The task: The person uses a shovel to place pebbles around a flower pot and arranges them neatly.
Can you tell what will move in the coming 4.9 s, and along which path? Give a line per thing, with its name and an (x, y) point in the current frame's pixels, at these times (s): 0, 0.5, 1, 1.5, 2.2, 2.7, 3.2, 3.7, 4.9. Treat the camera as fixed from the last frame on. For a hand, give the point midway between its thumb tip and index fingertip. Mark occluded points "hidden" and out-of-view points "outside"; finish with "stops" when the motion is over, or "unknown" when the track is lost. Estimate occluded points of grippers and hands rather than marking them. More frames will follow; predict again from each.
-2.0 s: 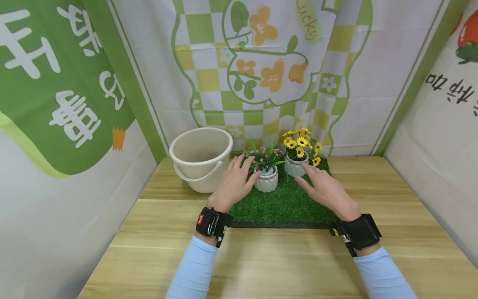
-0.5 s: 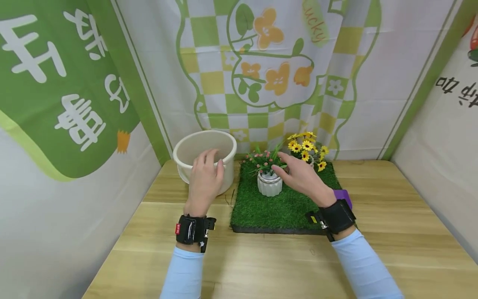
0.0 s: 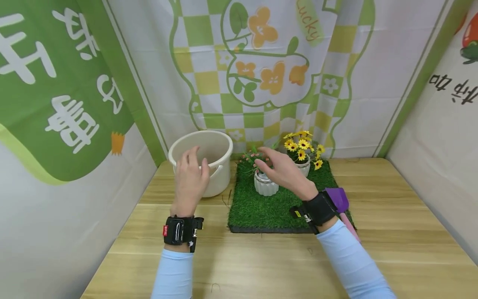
left hand: (197, 153) (187, 153) (176, 153) (170, 153) (170, 154) (172, 156) (172, 159) (164, 164) (162, 167)
right hand: (250, 155) (244, 153) (237, 150) (229, 152) (225, 151) (224, 153) (224, 152) (214, 157) (213, 160)

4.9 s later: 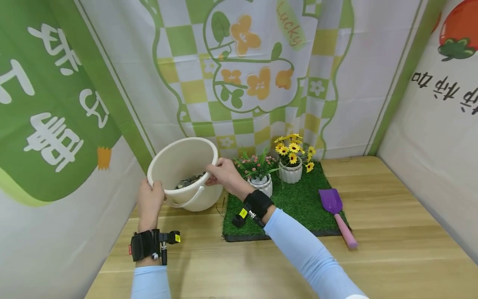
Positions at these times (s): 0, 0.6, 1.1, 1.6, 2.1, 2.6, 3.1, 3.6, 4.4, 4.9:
cream plastic bucket: (186, 174) (189, 181) (190, 193) (193, 208) (202, 215) (206, 222) stops
left hand: (151, 179) (150, 177) (147, 185) (147, 196) (157, 206) (161, 213) (163, 210) (162, 208) (156, 198) (160, 188)
right hand: (203, 168) (208, 174) (212, 186) (214, 205) (222, 221) (226, 233) (229, 235) (241, 232) (281, 210) (307, 205)

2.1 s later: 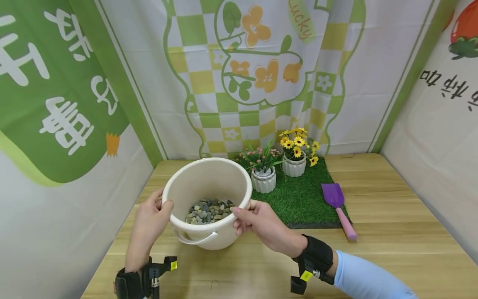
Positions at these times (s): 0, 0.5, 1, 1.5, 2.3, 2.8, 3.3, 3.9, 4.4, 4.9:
left hand: (164, 192) (168, 200) (170, 197) (169, 195) (164, 185) (168, 176) (181, 179) stops
right hand: (228, 209) (231, 220) (233, 223) (246, 220) (285, 201) (310, 198) (329, 202) (330, 207) (331, 214) (329, 216)

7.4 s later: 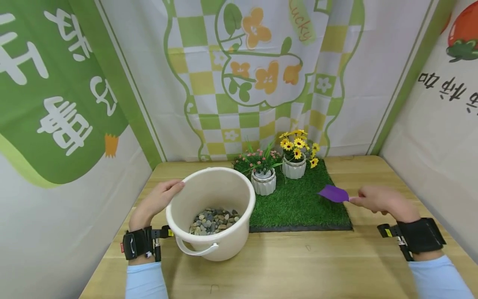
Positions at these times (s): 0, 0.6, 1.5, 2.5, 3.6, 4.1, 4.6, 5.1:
purple shovel with pink handle: (347, 199) (335, 186) (310, 171) (276, 169) (246, 184) (240, 189) (235, 193) (233, 198)
right hand: (345, 203) (334, 190) (317, 172) (281, 167) (246, 182) (240, 186) (235, 186) (232, 190)

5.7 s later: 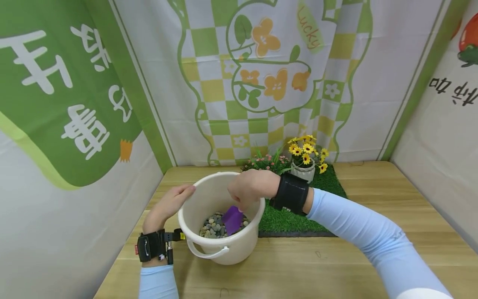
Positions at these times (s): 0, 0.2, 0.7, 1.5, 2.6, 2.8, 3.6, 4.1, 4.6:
purple shovel with pink handle: (238, 211) (236, 214) (238, 212) (235, 211) (231, 216) (231, 216) (226, 219) stops
right hand: (238, 203) (236, 207) (237, 204) (234, 205) (232, 213) (231, 213) (225, 217) stops

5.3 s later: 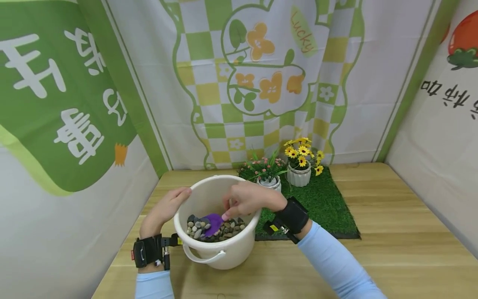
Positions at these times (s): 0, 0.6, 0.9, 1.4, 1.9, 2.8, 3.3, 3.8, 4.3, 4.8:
purple shovel with pink handle: (221, 219) (222, 218) (222, 217) (222, 216) (222, 214) (224, 210) (228, 208) (238, 200) (247, 201) (256, 193)
scoopful of pebbles: (199, 226) (198, 225) (198, 223) (198, 221) (197, 220) (198, 219) (202, 218) (210, 210) (223, 216) (233, 205)
right hand: (220, 214) (222, 213) (222, 212) (223, 205) (224, 200) (229, 198) (237, 195) (248, 187) (255, 180) (267, 171)

